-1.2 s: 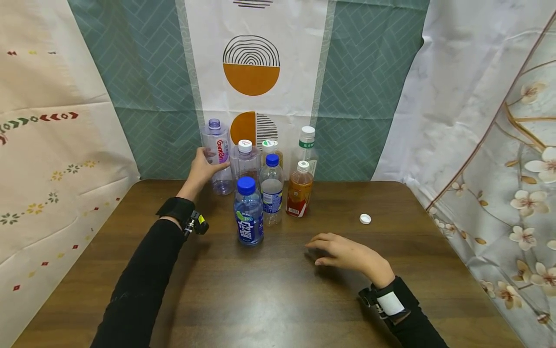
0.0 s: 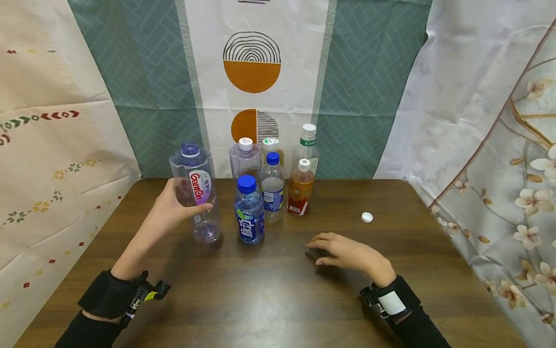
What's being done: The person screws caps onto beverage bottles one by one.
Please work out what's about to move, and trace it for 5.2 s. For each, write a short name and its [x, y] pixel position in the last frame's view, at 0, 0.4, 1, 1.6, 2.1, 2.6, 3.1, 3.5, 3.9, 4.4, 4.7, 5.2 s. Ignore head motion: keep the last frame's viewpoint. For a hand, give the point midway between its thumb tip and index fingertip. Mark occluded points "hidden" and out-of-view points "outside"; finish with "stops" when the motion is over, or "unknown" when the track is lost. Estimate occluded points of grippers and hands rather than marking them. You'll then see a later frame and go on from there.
clear purple Ganten bottle: [198, 191] [221, 211] [274, 220] [290, 217] stops
white bottle cap: [367, 217] [367, 217] [367, 217] [367, 217] [367, 217] [367, 217] [365, 216] [364, 215] [361, 214] [348, 201] [339, 197] [328, 187]
left hand: [194, 192] [221, 210] [272, 222] [288, 218] stops
right hand: [310, 255] [309, 256] [311, 256] [312, 255] [312, 255] [318, 241] [352, 210] [356, 216] [355, 215] [343, 202] [335, 197] [323, 188]

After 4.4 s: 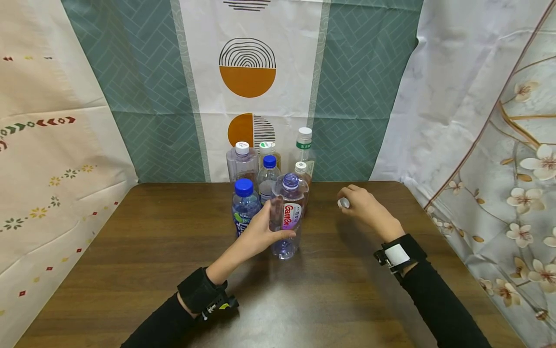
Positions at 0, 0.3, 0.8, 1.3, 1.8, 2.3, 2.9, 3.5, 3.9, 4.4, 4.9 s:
white bottle cap: [344, 203] [335, 198] [324, 189] [305, 174] [292, 174] [291, 178] stops
right hand: [339, 204] [331, 199] [319, 190] [301, 176] [288, 178] [287, 183] stops

